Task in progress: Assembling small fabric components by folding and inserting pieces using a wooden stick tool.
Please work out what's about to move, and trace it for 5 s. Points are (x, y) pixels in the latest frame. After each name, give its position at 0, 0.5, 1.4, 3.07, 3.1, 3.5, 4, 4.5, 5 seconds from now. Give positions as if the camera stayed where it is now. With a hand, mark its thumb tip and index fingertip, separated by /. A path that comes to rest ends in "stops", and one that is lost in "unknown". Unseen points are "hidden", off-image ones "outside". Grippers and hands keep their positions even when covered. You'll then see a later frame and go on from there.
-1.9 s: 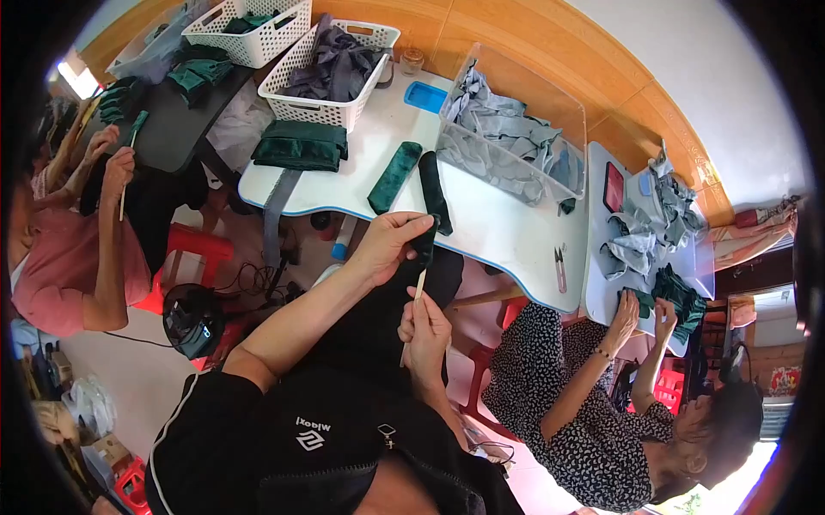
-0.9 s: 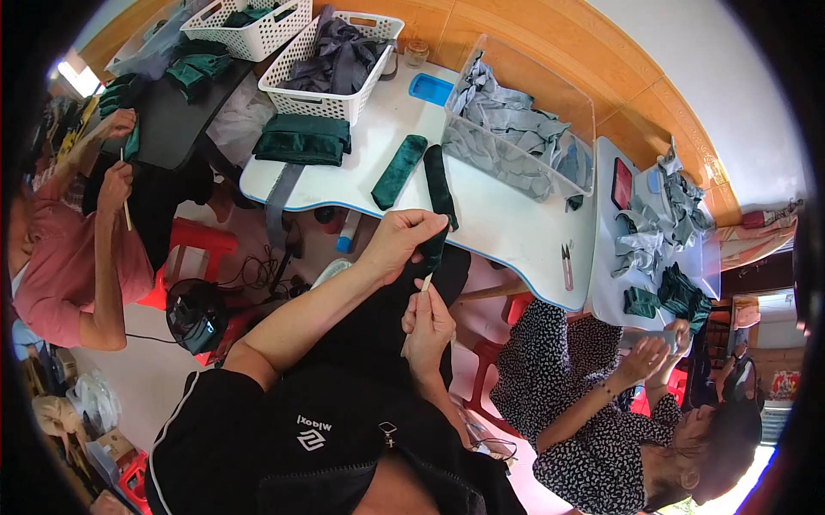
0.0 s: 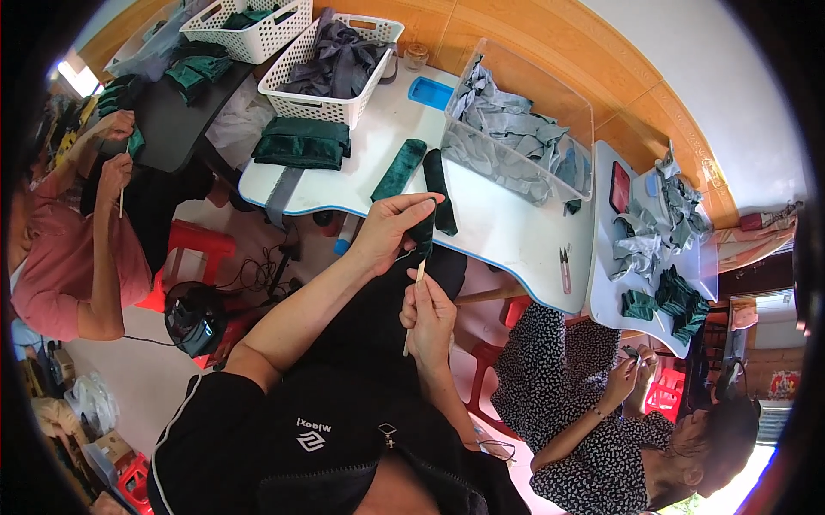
thin wooden stick: (418, 288) (420, 294) (455, 268) (414, 194) (416, 202) (413, 253) (437, 255) (417, 266) (418, 267)
dark green velvet strip: (423, 232) (428, 252) (395, 234) hidden hidden hidden hidden hidden hidden
dark green velvet strip: (398, 171) (398, 171) (398, 171) (398, 171) (398, 171) (386, 166) (400, 219) (390, 216) (406, 235)
left hand: (424, 218)/(434, 218) (435, 237)/(444, 247) (324, 170)/(389, 168) (337, 172)/(330, 165) (351, 174)/(341, 167) (374, 184)/(366, 183) (399, 219)/(409, 214) (381, 207)/(391, 205) (403, 237)/(411, 231)
right hand: (417, 298)/(406, 284) (415, 308)/(409, 292) (434, 283)/(437, 278) (394, 213)/(393, 211) (393, 222)/(392, 220) (397, 282)/(398, 274) (405, 283)/(413, 267) (417, 306)/(419, 280) (413, 297)/(414, 280)

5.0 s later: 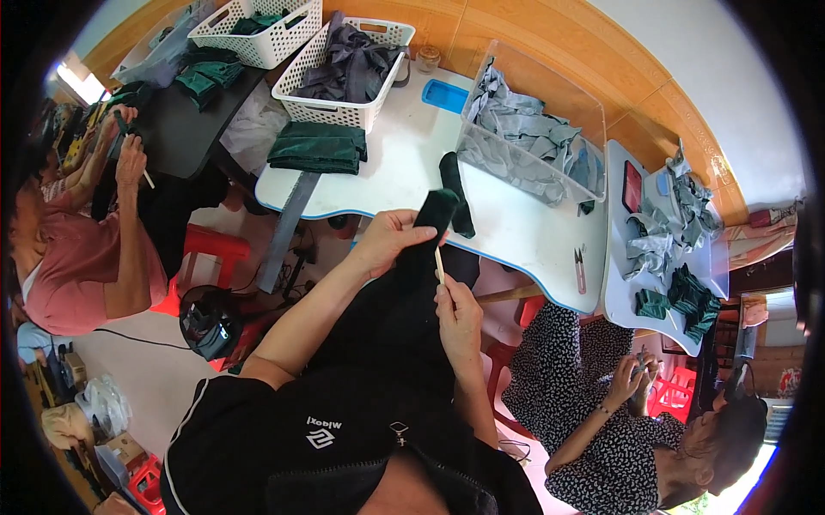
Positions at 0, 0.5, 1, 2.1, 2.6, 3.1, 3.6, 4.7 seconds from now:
thin wooden stick: (441, 272) (412, 276) (401, 276) (430, 261) (441, 257) (436, 261) (442, 265) (464, 339)
dark green velvet strip: (424, 238) (403, 254) (397, 245) (419, 233) (438, 227) (428, 231) (434, 232) (460, 240)
left hand: (426, 243)/(433, 236) (396, 224)/(409, 231) (375, 225)/(384, 226) (420, 213)/(427, 213) (436, 215)/(442, 220) (432, 199)/(441, 208) (442, 211)/(451, 214) (475, 317)/(486, 306)
right hand: (437, 301)/(437, 284) (410, 297)/(406, 288) (399, 297)/(395, 286) (428, 280)/(418, 271) (437, 277)/(427, 266) (433, 282)/(422, 272) (440, 284)/(428, 274) (465, 296)/(451, 288)

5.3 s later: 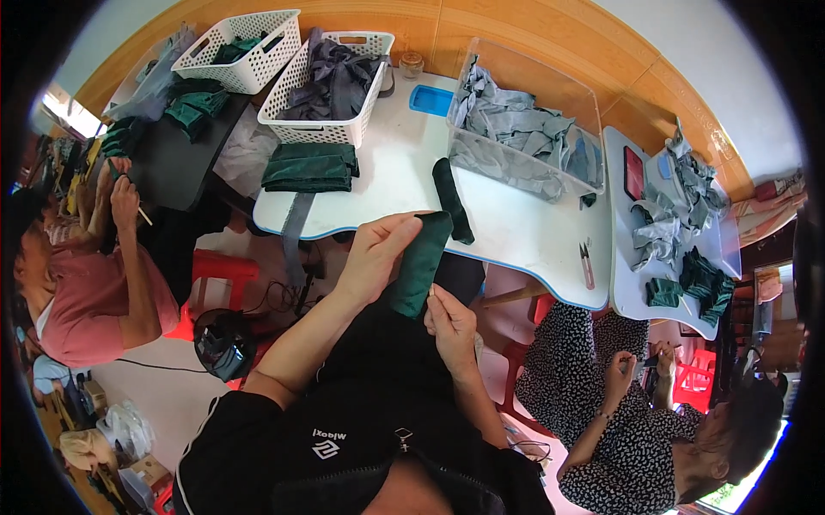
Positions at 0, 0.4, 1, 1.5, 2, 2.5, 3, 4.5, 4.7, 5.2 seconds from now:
thin wooden stick: (432, 292) (423, 284) (429, 287) (428, 289) (427, 294) (419, 295) (415, 295) (399, 293) (403, 283) (300, 140)
dark green velvet strip: (420, 264) (408, 255) (417, 260) (418, 257) (428, 258) (414, 256) (411, 252) (367, 252) (369, 247) (272, 159)
left hand: (410, 238)/(425, 229) (391, 225)/(408, 234) (398, 243)/(396, 251) (411, 234)/(421, 240) (420, 244)/(431, 253) (407, 234)/(417, 240) (407, 235)/(416, 240) (276, 213)/(310, 219) (289, 239)/(327, 235) (223, 187)/(224, 178)
right hand: (427, 313)/(421, 296) (421, 311)/(416, 300) (425, 312)/(417, 302) (427, 311)/(415, 302) (424, 312)/(412, 303) (417, 315)/(405, 308) (415, 310)/(401, 302) (386, 312)/(389, 309) (384, 302)/(386, 298) (296, 182)/(305, 175)

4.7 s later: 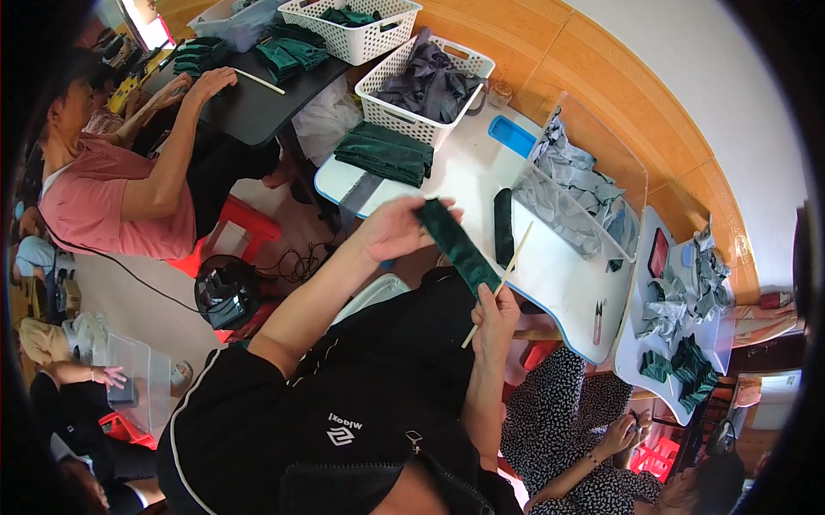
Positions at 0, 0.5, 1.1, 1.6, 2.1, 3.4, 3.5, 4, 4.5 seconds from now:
thin wooden stick: (499, 286) (444, 132) (447, 112) (537, 206) (525, 266) (516, 315) (513, 313) (515, 324) (515, 329)
dark green velvet strip: (459, 247) (388, 135) (394, 125) (414, 137) (414, 137) hidden hidden hidden hidden
dark green velvet strip: (504, 228) (504, 228) (504, 228) (519, 210) (513, 263) (519, 261) (516, 259) (517, 275) (514, 270)
left hand: (420, 213)/(449, 223) (346, 139)/(348, 132) (377, 105)/(375, 95) (421, 166)/(420, 149) (504, 248)/(513, 252) (506, 262)/(513, 253) (505, 262)/(512, 253) (509, 278)/(516, 263) (506, 273)/(512, 260)
right hand: (478, 297)/(479, 294) (427, 166)/(435, 164) (430, 141)/(438, 144) (522, 229)/(532, 226) (511, 299)/(519, 293) (503, 354)/(504, 335) stops

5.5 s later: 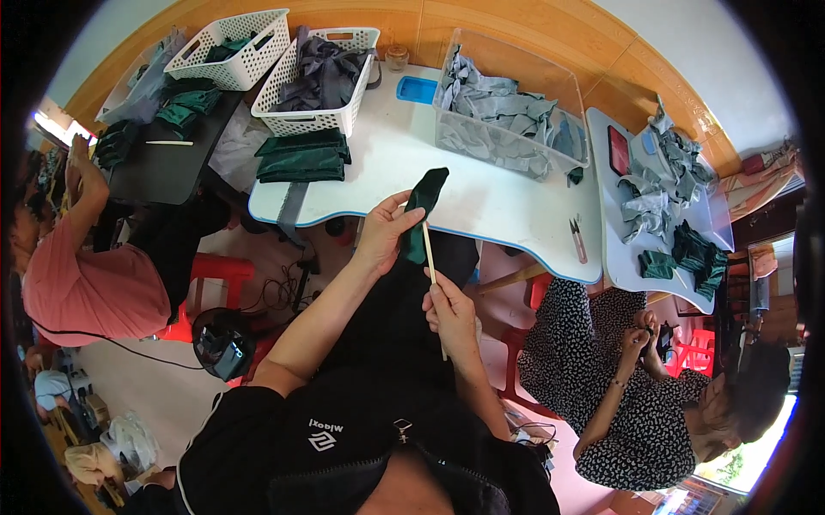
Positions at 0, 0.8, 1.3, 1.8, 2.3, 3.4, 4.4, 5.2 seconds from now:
thin wooden stick: (432, 272) (421, 281) (416, 276) (413, 271) (414, 268) (415, 273) (453, 260) (481, 304)
dark green velvet strip: (420, 214) (408, 256) (402, 248) (398, 245) (400, 245) (412, 245) (451, 230) (482, 223)
left hand: (414, 225)/(413, 207) (407, 225)/(415, 234) (406, 236)/(404, 241) (398, 219)/(402, 225) (390, 217)/(395, 213) (414, 224)/(423, 228) (447, 202)/(456, 211) (486, 284)/(500, 269)
right hand: (429, 303)/(423, 285) (420, 296)/(408, 292) (414, 293)/(406, 283) (412, 291)/(403, 281) (413, 294)/(403, 285) (414, 291)/(403, 281) (450, 276)/(436, 267) (477, 262)/(464, 256)

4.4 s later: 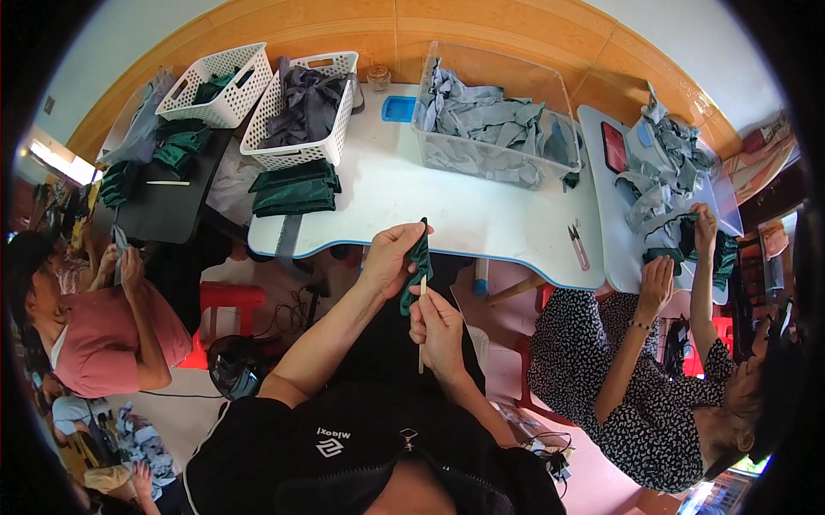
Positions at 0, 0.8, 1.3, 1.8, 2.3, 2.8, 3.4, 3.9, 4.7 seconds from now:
thin wooden stick: (423, 294) (459, 333) (434, 277) (422, 273) (424, 276) (416, 285) (415, 281) (410, 281) (406, 284)
dark green velvet strip: (419, 264) (452, 252) (421, 247) (410, 244) (408, 247) (407, 252) (404, 250) (397, 248) (396, 250)
left hand: (412, 236)/(423, 244) (456, 316)/(467, 301) (407, 230)/(420, 218) (403, 227)/(408, 220) (392, 229)/(397, 225) (400, 243)/(406, 241) (395, 238)/(404, 240) (393, 229)/(402, 227) (390, 234)/(399, 236)
right hand: (420, 310)/(407, 301) (453, 291)/(439, 285) (431, 296)/(423, 282) (422, 294)/(415, 281) (421, 298)/(415, 286) (412, 301)/(406, 287) (408, 301)/(402, 289) (408, 300)/(399, 289) (406, 301)/(397, 294)

